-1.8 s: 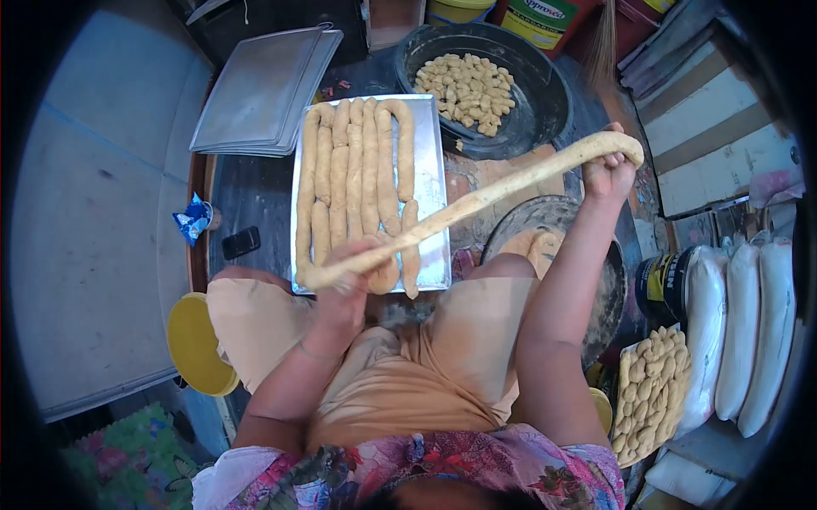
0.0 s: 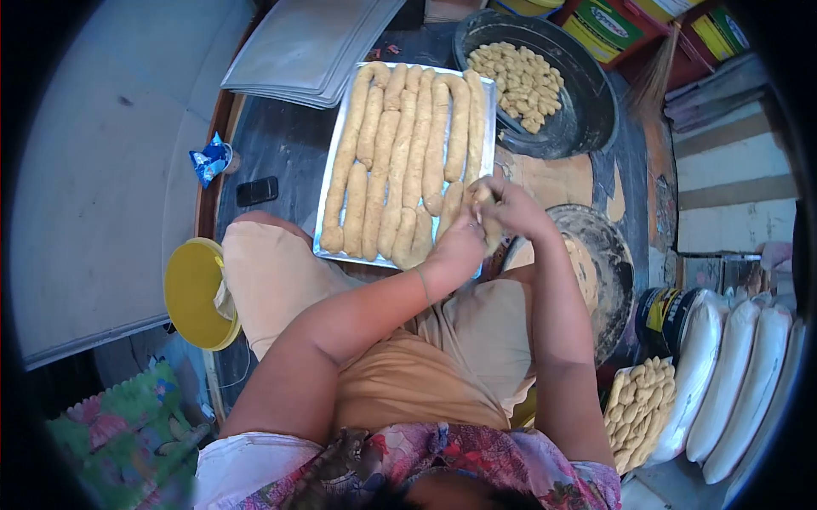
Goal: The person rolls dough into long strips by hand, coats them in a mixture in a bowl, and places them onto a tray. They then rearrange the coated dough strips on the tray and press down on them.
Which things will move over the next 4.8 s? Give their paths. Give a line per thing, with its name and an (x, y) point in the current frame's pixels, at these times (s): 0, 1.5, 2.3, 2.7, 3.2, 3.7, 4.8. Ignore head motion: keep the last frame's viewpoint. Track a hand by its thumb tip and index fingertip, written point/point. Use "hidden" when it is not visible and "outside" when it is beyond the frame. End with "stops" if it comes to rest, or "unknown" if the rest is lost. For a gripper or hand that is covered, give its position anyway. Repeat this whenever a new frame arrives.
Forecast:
long dough strip: (475, 153) (476, 154) (465, 171) stops
shorter dough strip: hidden hidden (578, 272) (578, 272) (591, 293) (603, 315) (558, 180)
left hand: (472, 248)/(473, 234) (469, 278)/(470, 244) (447, 251)/(447, 214) (530, 261)/(537, 232) (592, 296)/(599, 278) (584, 308)/(597, 288) (551, 116)/(539, 110)
right hand: (475, 212)/(474, 191) (468, 154)/(494, 135) (499, 136)/(520, 119) (569, 292)/(565, 293) (523, 302)/(531, 303) (609, 332)/(608, 324) (556, 225)/(560, 207)

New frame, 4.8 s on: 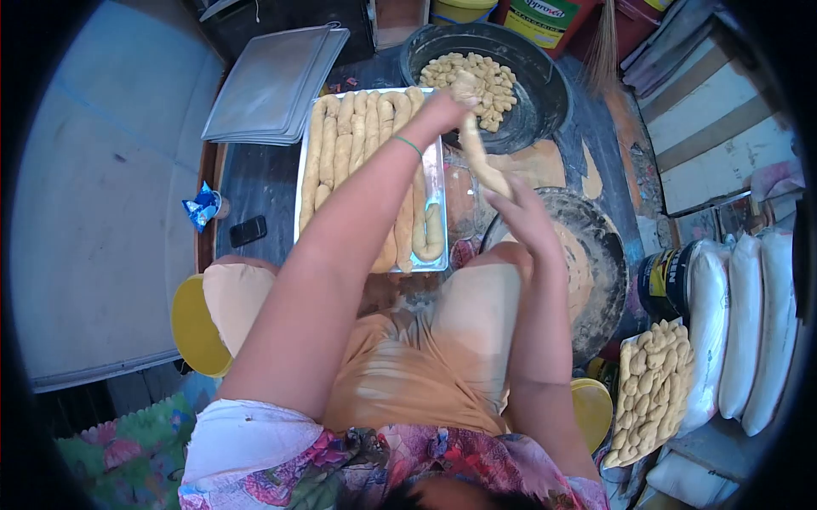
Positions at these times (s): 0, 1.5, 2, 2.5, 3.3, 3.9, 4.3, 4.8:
shorter dough strip: (475, 150) (146, 295) stops
metal baking tray of dough strips: (369, 172) (371, 180) (319, 187) (198, 314) (199, 333) (194, 332) (197, 337) (193, 339)
left hand: (476, 102)/(467, 100) (293, 215)/(309, 227) (227, 248)/(258, 246) (175, 402)/(191, 381) (184, 409)/(201, 389) (168, 391)/(171, 375) (177, 395)/(176, 387) (178, 391)/(170, 392)
right hand: (489, 193)/(495, 179) (430, 146)/(427, 152) (389, 126)/(382, 131) (216, 242)/(216, 244) (196, 274)/(204, 266) (200, 278)/(205, 251) (197, 280)/(198, 252) (193, 283)/(190, 255)

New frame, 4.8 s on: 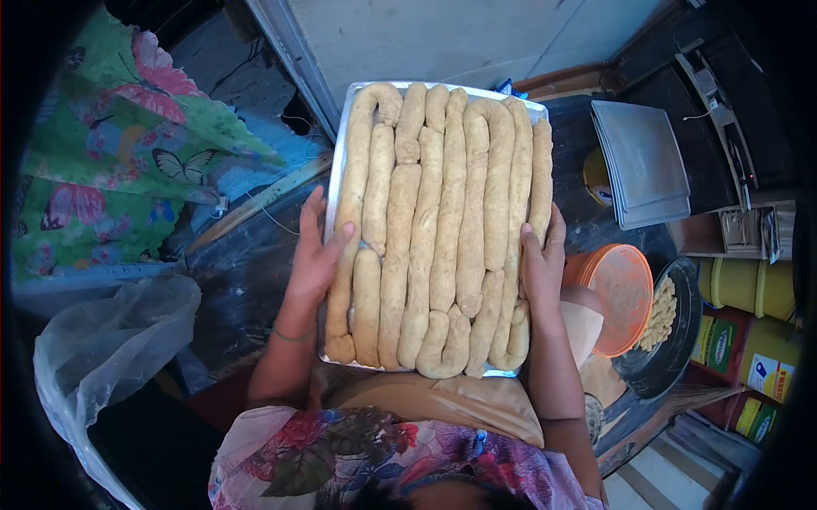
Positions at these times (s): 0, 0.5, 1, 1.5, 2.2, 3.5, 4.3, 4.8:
green butterfly-print curtain: (128, 153) (128, 153) (128, 153) (128, 153) (128, 153) (128, 153) (145, 143) (147, 145)
left hand: (351, 224)/(322, 192) (427, 234)/(410, 214) (416, 222)/(408, 215) (427, 221)/(411, 213) (323, 205)/(312, 188) (222, 144)/(186, 129) (329, 27)/(313, 9) (350, 52)/(345, 37)

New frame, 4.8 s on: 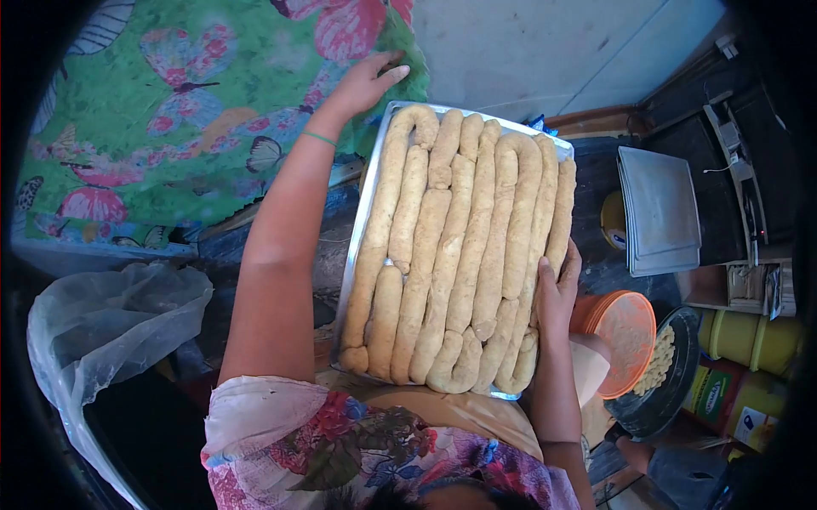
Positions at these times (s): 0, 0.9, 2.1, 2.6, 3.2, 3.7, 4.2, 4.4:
green butterfly-print curtain: (198, 115) (175, 135) (191, 120) (202, 113) (202, 113) (203, 106) (207, 98) (204, 94)
left hand: (404, 70)/(400, 55) (405, 74)/(399, 62) (390, 59)/(393, 54) (389, 59)/(394, 60) (389, 60)/(393, 59) (399, 67)/(394, 61) (395, 57)/(406, 63) (384, 52)/(401, 63)

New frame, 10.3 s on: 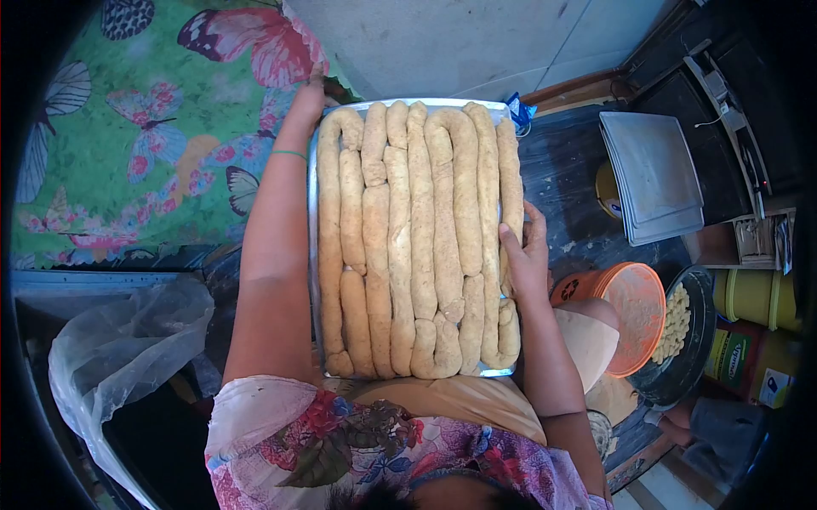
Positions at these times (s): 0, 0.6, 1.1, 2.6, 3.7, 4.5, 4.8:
green butterfly-print curtain: (157, 131) (159, 125) (160, 124) (163, 118) (169, 116) (161, 131) (161, 131)

